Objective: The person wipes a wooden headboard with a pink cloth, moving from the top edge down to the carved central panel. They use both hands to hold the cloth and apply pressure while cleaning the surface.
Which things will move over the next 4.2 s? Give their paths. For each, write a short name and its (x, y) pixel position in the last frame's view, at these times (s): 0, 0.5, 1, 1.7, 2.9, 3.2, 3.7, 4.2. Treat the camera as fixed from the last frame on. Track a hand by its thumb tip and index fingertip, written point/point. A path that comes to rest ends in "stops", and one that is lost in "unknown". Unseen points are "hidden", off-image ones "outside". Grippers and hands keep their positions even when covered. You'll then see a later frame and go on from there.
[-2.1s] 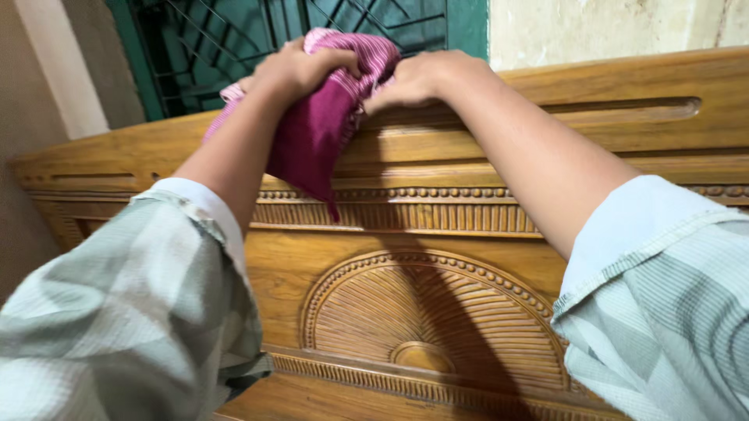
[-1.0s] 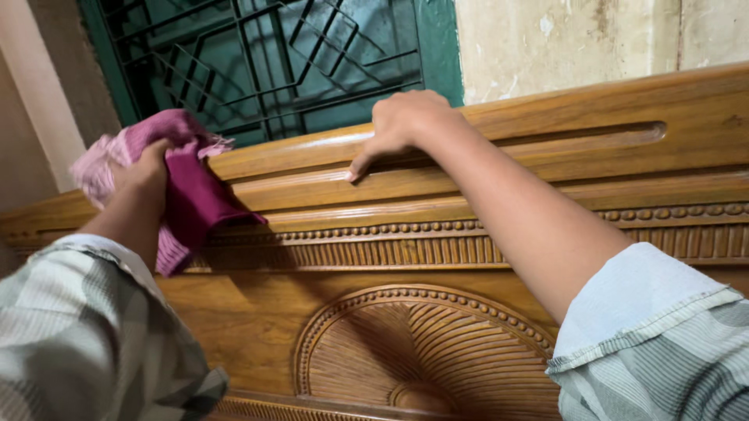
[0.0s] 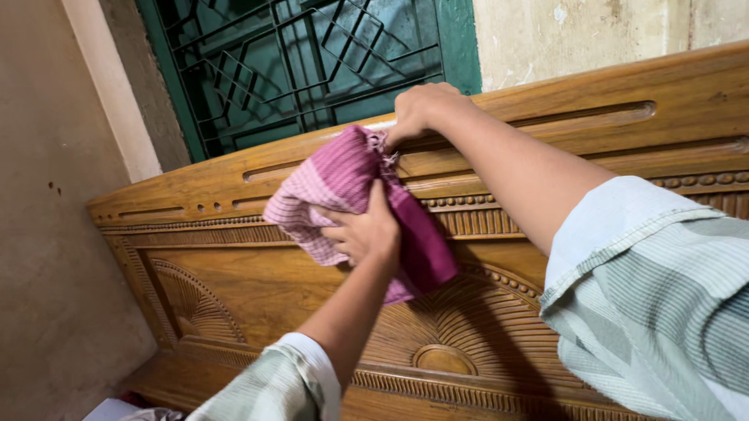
pink checked cloth: (357, 205) (237, 216) (246, 224) (327, 175) (301, 246) (348, 245) (362, 253) (246, 204)
left hand: (379, 180)/(307, 207) (242, 184)/(188, 222) (270, 217)/(203, 221) (342, 228)/(334, 144) (313, 223)/(252, 250) (378, 229)/(298, 239) (389, 240)/(307, 236) (257, 184)/(192, 184)
right hand: (387, 156)/(413, 129) (389, 171)/(430, 136) (382, 169)/(426, 141) (393, 148)/(415, 133) (379, 174)/(422, 142) (366, 172)/(396, 132) (265, 178)/(290, 121) (279, 173)/(304, 122)

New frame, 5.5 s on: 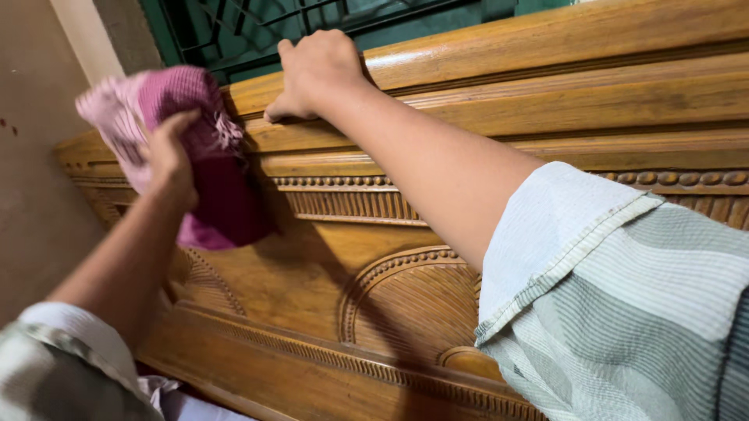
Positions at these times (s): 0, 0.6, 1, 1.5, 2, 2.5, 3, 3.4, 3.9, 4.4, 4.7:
pink checked cloth: (187, 150) (191, 126) (161, 136) (147, 137) (198, 129) (204, 118) (215, 130) (234, 130) (193, 143) (232, 221) (255, 241)
left hand: (197, 114)/(191, 110) (208, 77)/(217, 83) (156, 86)/(125, 89) (154, 87)/(145, 106) (213, 74)/(187, 80) (225, 72)/(217, 74) (238, 70)/(166, 58) (251, 76)/(181, 57) (203, 106)/(135, 95) (228, 189)/(171, 202) (250, 206)/(197, 224)
right hand: (268, 122)/(298, 58) (267, 125)/(292, 59) (266, 122)/(287, 58) (261, 122)/(282, 57) (266, 124)/(291, 68) (259, 129)/(283, 66) (277, 121)/(289, 68) (291, 112)/(296, 67) (267, 132)/(289, 71) (265, 131)/(289, 69) (262, 128)/(288, 81)

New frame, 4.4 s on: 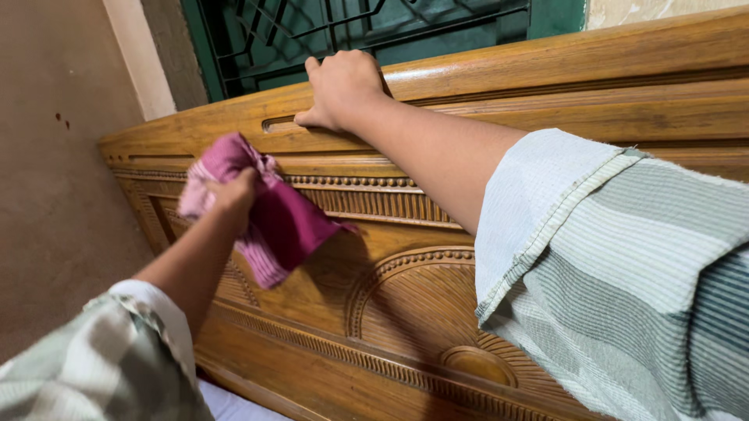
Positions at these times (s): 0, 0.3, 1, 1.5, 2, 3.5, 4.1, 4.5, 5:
pink checked cloth: (255, 208) (276, 228) (322, 233) (282, 229) (277, 232) (395, 254) (308, 210) (319, 185) (373, 137)
left hand: (256, 177)/(202, 185) (275, 194)/(223, 208) (336, 199)/(274, 209) (290, 196)/(232, 201) (297, 202)/(235, 203) (497, 243)/(406, 226) (350, 199)/(287, 165) (381, 207)/(341, 150) (462, 181)/(445, 105)
right hand: (299, 123)/(325, 70) (295, 121)/(324, 79) (304, 151)/(282, 111) (306, 156)/(284, 114) (303, 154)/(284, 114) (330, 168)/(294, 124) (293, 163)/(299, 122) (342, 142)/(351, 98) (452, 108)/(472, 59)

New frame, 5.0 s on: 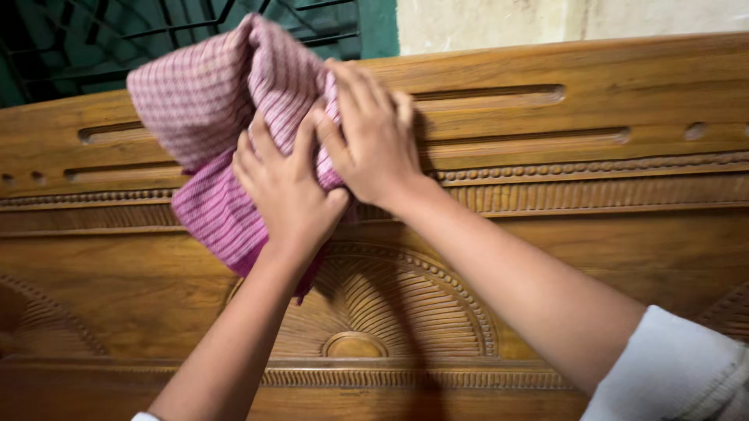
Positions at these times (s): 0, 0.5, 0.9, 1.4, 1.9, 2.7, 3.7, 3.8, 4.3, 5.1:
pink checked cloth: (240, 146) (491, 36) outside outside outside (740, 135) outside outside (674, 152) (694, 182)
left hand: (339, 186)/(313, 113) (590, 119)/(618, 28) (679, 79)/outside outside outside outside outside outside outside outside
right hand: (320, 116)/(333, 68) (482, 29)/outside (574, 27)/outside outside (667, 33)/outside (631, 128)/outside outside outside (611, 107)/outside (609, 165)/(700, 63)

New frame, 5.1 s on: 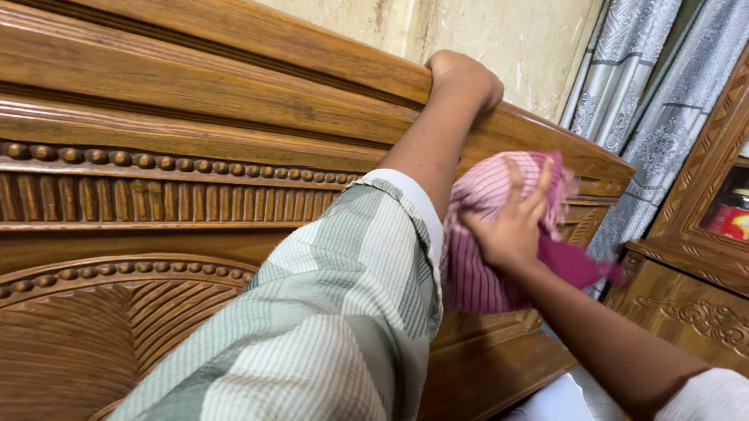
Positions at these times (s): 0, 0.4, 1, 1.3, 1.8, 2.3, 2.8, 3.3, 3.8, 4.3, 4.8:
pink checked cloth: (509, 232) (514, 168) (548, 186) (529, 164) (525, 201) (529, 207) (525, 173) (524, 210) (483, 239) (489, 261) (445, 349)
left hand: (480, 98)/(470, 94) (482, 96)/(474, 93) (482, 97)/(468, 93) (483, 96)/(475, 96) (478, 99)/(468, 95) (482, 101)/(473, 97) (482, 99)/(474, 96) (487, 98)/(476, 94) (490, 152)/(500, 105) (476, 212)/(500, 165) (471, 218)/(498, 174)
right hand: (459, 215)/(511, 159) (521, 104)/(561, 94) (555, 125)/(597, 126) (439, 204)/(473, 133) (550, 143)/(592, 156) (460, 224)/(488, 162) (500, 115)/(552, 84) (555, 138)/(584, 168) (477, 191)/(529, 172) (511, 210)/(543, 222) (456, 296)/(490, 292)

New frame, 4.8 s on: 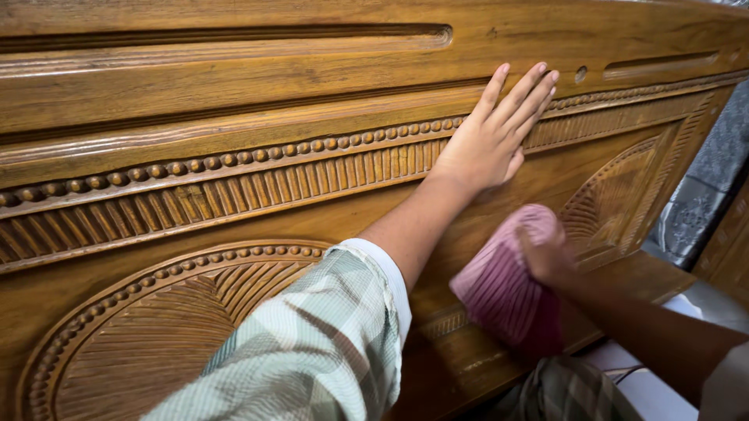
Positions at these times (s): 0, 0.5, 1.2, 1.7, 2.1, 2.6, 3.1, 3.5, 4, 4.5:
pink checked cloth: (509, 281) (503, 229) (459, 316) (509, 307) (532, 284) (593, 205) (551, 271) (624, 206) (610, 246) (508, 308)
left hand: (519, 147)/(550, 85) (522, 149)/(553, 86) (522, 155)/(553, 88) (502, 214)/(530, 164) (504, 234)/(526, 190) (500, 233)/(521, 190) (499, 233)/(519, 191) (497, 229)/(519, 187) (496, 227)/(517, 187) (500, 234)/(521, 190)
right hand: (517, 228)/(561, 218) (576, 182)/(549, 193) (475, 266)/(514, 267) (540, 261)/(542, 283) (571, 237)/(567, 255) (623, 169)/(641, 177) (583, 229)/(604, 248) (655, 179)/(661, 188) (610, 205)/(635, 211) (521, 285)/(563, 283)

